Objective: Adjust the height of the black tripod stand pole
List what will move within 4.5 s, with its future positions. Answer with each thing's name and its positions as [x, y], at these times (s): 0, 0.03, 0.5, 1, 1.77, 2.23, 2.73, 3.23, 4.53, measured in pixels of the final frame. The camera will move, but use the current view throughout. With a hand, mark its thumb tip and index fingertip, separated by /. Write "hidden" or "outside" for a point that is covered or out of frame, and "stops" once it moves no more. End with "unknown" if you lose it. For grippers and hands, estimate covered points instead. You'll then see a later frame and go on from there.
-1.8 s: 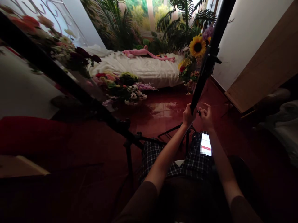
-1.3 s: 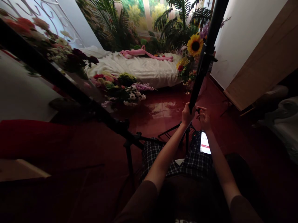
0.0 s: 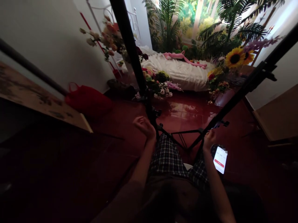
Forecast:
black tripod stand: [142, 85] [142, 85] [144, 88] [145, 89] [145, 90] [147, 89] [143, 93] stops
left hand: [145, 119]/[145, 119] [144, 115]/[143, 115] [150, 106]/[151, 106] [151, 106]/[152, 106] [152, 106]/[152, 105] [152, 107]/[151, 102] [150, 108]/[151, 106] [152, 108]/[152, 108] [151, 107]/[152, 108]
right hand: [212, 129]/[208, 132] [208, 129]/[204, 132] [166, 117]/[164, 123] [160, 110]/[161, 114] [155, 114]/[155, 103] [138, 103]/[142, 99] [130, 88]/[139, 82] [127, 77]/[135, 69] [155, 111]/[158, 108]

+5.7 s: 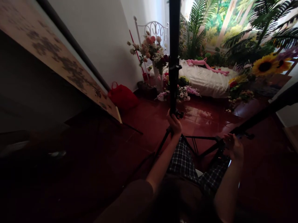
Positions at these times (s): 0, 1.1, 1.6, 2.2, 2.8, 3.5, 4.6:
black tripod stand: [254, 121] [267, 109] [267, 108] [269, 109] [265, 113] stops
left hand: [173, 115]/[171, 111] [245, 127]/[242, 126] [243, 128]/[240, 125] stops
right hand: [233, 133]/[229, 134] [261, 135]/[241, 138] [252, 130]/[244, 138] [248, 135]/[246, 134] [267, 93]/[279, 83] [241, 120]/[250, 111] [254, 133]/[252, 128]

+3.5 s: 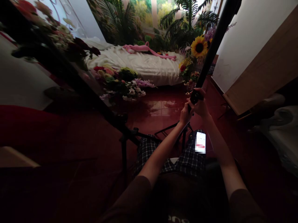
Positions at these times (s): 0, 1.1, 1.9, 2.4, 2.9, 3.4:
black tripod stand: [198, 87] [198, 88] [197, 88] [188, 105] stops
left hand: [193, 107]/[190, 103] [192, 107]/[190, 104] [185, 121]/[185, 117] [107, 127]/[109, 126] [111, 108]/[114, 112] [112, 110]/[116, 113]
right hand: [187, 101]/[191, 91] [200, 108]/[198, 104] [196, 115]/[197, 115] [167, 126]/[166, 123] [126, 114]/[122, 118] [120, 116]/[118, 119]

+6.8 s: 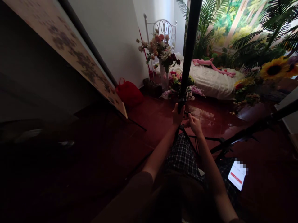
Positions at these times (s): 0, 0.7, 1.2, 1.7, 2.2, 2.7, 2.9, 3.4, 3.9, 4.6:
black tripod stand: [254, 128] [254, 128] [277, 116] [276, 116] [279, 115] [280, 115] [280, 114] [283, 113] [281, 115] [280, 115]
left hand: [184, 106]/[182, 106] [203, 136]/[195, 127] [251, 129]/[251, 125] [250, 130]/[248, 129] [251, 130]/[249, 129] [251, 130]/[248, 129] [250, 130]/[248, 129] [251, 132]/[248, 122] [251, 131]/[249, 129] [250, 132]/[248, 130]
right hand: [190, 113]/[184, 120] [237, 136]/[231, 136] [237, 138]/[233, 140] [250, 142]/[241, 140] [259, 135]/[251, 139] [253, 139]/[254, 137] [261, 137]/[255, 141] [242, 119]/[243, 123] [290, 81]/[281, 98] [257, 144]/[259, 136]

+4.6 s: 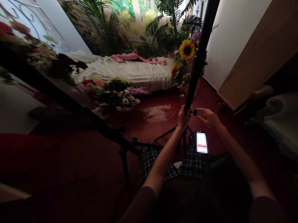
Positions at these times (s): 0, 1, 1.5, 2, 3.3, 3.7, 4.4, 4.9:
black tripod stand: [192, 89] [192, 89] [189, 95] stops
black tripod stand: [81, 111] [81, 111] [81, 111] [81, 111] [75, 107] [75, 111] [78, 109] [82, 113]
left hand: [190, 109]/[188, 108] [190, 109]/[188, 108] [172, 138]/[175, 138] [102, 130]/[105, 127] [91, 116]/[99, 117] [65, 98]/[73, 92] [62, 92]/[79, 92] [126, 127]/[104, 123]
right hand: [197, 116]/[195, 109] [193, 112]/[199, 114] [189, 119]/[183, 117] [141, 130]/[133, 135] [129, 142]/[118, 135] [127, 137]/[117, 126] [117, 120]/[128, 132] [158, 122]/[159, 127]

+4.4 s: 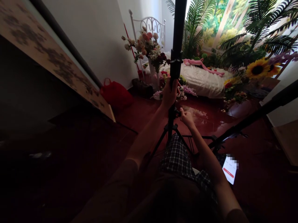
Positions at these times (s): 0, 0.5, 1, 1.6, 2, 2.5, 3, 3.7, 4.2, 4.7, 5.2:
black tripod stand: [246, 122] [246, 122] [260, 112] [262, 108] [262, 107] [260, 109] [255, 113] [262, 111] [259, 111] [257, 111] [257, 112]
left hand: [175, 79]/[178, 81] [186, 115]/[177, 105] [237, 132]/[235, 122] [242, 126]/[239, 123] stops
right hand: [180, 106]/[180, 118] [205, 123]/[202, 127] [236, 137]/[232, 139] [251, 133]/[237, 137] [246, 131]/[239, 136] [255, 133]/[250, 132] unknown

